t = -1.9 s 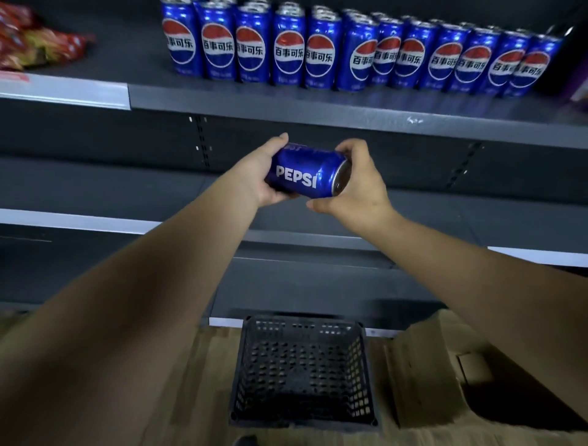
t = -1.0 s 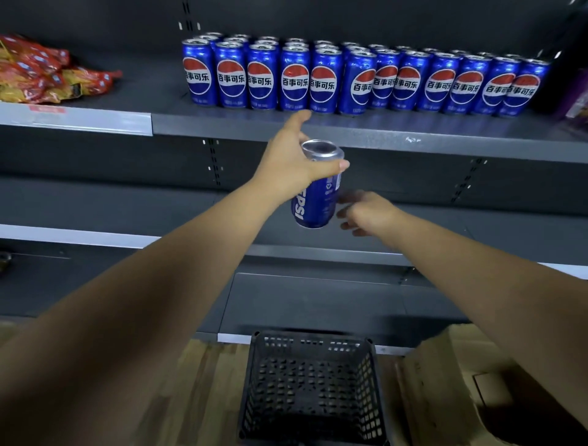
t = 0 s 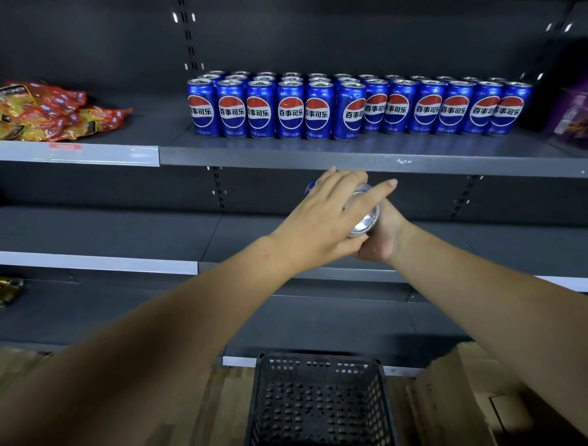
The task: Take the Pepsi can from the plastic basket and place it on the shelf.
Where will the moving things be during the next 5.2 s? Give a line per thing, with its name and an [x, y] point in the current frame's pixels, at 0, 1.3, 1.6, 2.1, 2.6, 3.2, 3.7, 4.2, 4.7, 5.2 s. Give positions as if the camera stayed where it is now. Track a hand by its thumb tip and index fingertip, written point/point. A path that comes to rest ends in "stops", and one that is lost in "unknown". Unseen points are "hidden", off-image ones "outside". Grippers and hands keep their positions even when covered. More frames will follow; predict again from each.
blue Pepsi can: [349, 204] [326, 195] [321, 197] [329, 198] [330, 182] [330, 176] [339, 158] [331, 160] [333, 164] [319, 174]
left hand: [361, 227]/[384, 178] [362, 225]/[318, 192] [356, 225]/[317, 192] [344, 226]/[325, 185] [350, 224]/[320, 196] [333, 220]/[349, 206] [374, 188]/[349, 171] [339, 208]/[360, 196] [366, 214]/[342, 183] [352, 223]/[327, 193]
right hand: [341, 178]/[319, 193] [323, 183]/[325, 176] [315, 187]/[327, 174] [326, 177]/[305, 187] [305, 166]/[318, 170] [315, 145]/[304, 162] [317, 129]/[329, 124] [346, 122]/[303, 135] [305, 148]/[324, 131] [290, 187]/[331, 141]

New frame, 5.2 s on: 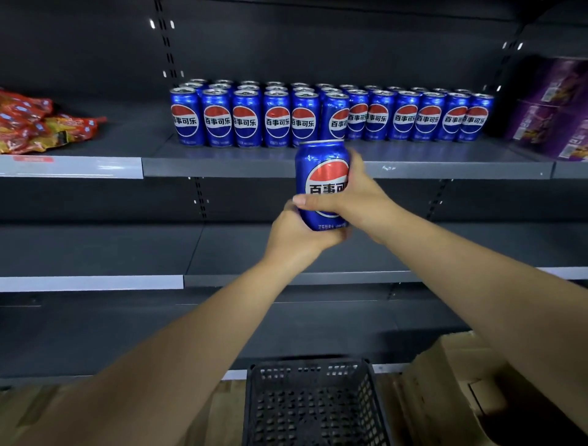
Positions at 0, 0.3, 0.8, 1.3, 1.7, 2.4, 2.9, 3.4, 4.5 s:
blue Pepsi can: [322, 185] [319, 181] [363, 132] [383, 122] [370, 125] [360, 120] stops
left hand: [355, 231]/[325, 202] [350, 227]/[319, 200] [358, 188]/[345, 169] [339, 147]/[345, 143] [331, 150]/[333, 155] [327, 145]/[330, 147] [327, 135]/[332, 132] [250, 132]/[254, 122] [180, 140]/[162, 105]
right hand: [293, 198]/[328, 152] [294, 209]/[314, 183] [334, 144]/[361, 136] [359, 133]/[383, 124] [350, 140]/[372, 126] [346, 143]/[379, 123] [332, 146]/[361, 125] [258, 138]/[277, 112] [212, 143]/[214, 117]

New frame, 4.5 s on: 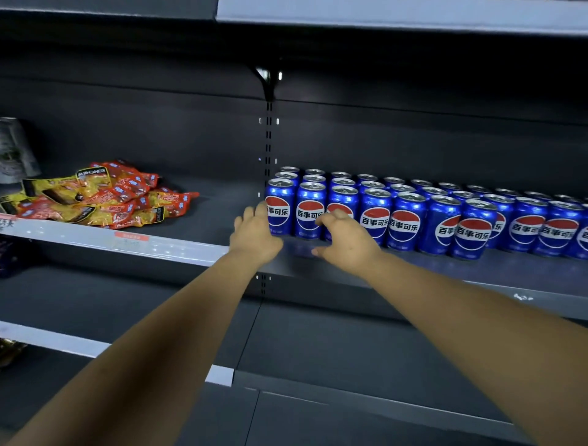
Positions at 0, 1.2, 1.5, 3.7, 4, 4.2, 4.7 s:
left hand: [275, 238]/[263, 200] [286, 193]/[289, 174] [290, 206]/[274, 162] unknown
right hand: [311, 247]/[315, 216] [307, 202]/[305, 179] [306, 211]/[306, 174] unknown

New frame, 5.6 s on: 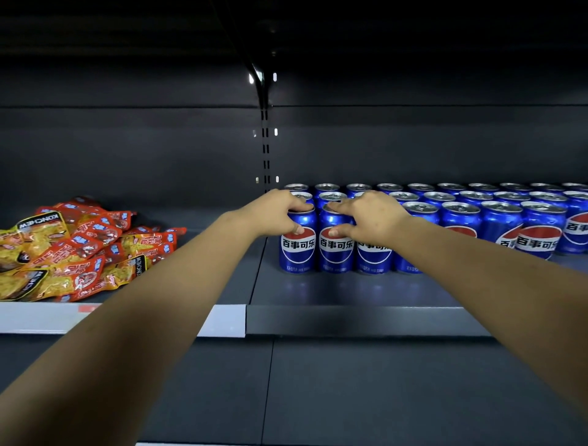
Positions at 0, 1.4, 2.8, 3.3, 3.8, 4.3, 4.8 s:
left hand: [299, 227]/[310, 202] [358, 219]/[353, 195] [367, 211]/[363, 171] [319, 242]/[319, 194] [312, 234]/[310, 196] [323, 229]/[318, 181] [372, 234]/[355, 184]
right hand: [325, 226]/[321, 197] [376, 210]/[369, 196] [399, 229]/[399, 191] [372, 245]/[375, 198] [325, 227]/[325, 200] [331, 229]/[334, 191] [444, 233]/[424, 207]

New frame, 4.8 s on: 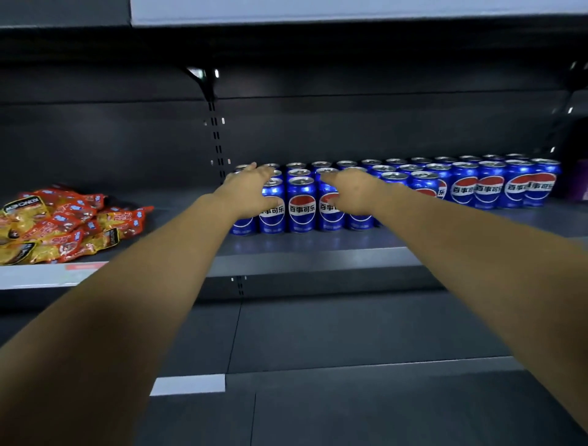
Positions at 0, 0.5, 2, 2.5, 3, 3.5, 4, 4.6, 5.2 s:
blue Pepsi can: [424, 186] [424, 186] [424, 186] [424, 186] [424, 186] [424, 186] [427, 198] stops
blue Pepsi can: [331, 202] [331, 202] [337, 201] [339, 201] [344, 195] stops
blue Pepsi can: [394, 184] [394, 184] [394, 184] [394, 184] [395, 200] [394, 200] [396, 198] [399, 200] [418, 194]
left hand: [281, 198]/[272, 163] [296, 201]/[295, 168] [337, 188]/[341, 170] [335, 189]/[336, 176] [368, 185]/[371, 174] [367, 184]/[369, 176] [387, 178]/[382, 165] [405, 190]/[399, 173] [413, 202]/[408, 172]
right hand: [332, 195]/[324, 177] [357, 191]/[361, 181] [363, 193]/[360, 176] [366, 190]/[358, 173] [406, 186]/[394, 174] [395, 181]/[397, 180] [424, 169]/[426, 158] [424, 192]/[418, 173] [465, 199]/[458, 167]

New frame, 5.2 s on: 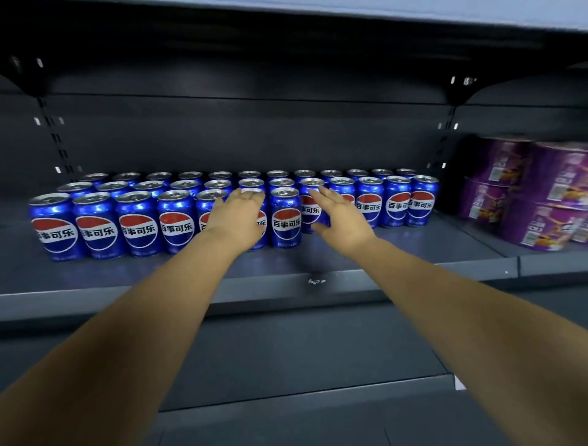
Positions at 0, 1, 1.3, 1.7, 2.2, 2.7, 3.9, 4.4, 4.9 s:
blue Pepsi can: [311, 203] [311, 203] [311, 203] [315, 206] [315, 203] [319, 201] [346, 191] stops
blue Pepsi can: [342, 194] [342, 194] [342, 194] [342, 194] [342, 194] [342, 194] [342, 194] [350, 203] [351, 204]
left hand: [259, 224]/[259, 190] [282, 211]/[274, 183] [305, 194]/[296, 176] [296, 176]/[298, 172] [295, 185]/[288, 183] [295, 185]/[290, 184] [332, 191]/[329, 174] [352, 183]/[347, 176] [349, 185]/[347, 175]
right hand: [314, 223]/[311, 185] [339, 217]/[335, 207] [335, 191]/[330, 186] [302, 187]/[310, 178] [306, 189]/[313, 184] [310, 192]/[310, 183] [339, 184]/[343, 179] [357, 191]/[359, 181] [365, 189]/[359, 175]

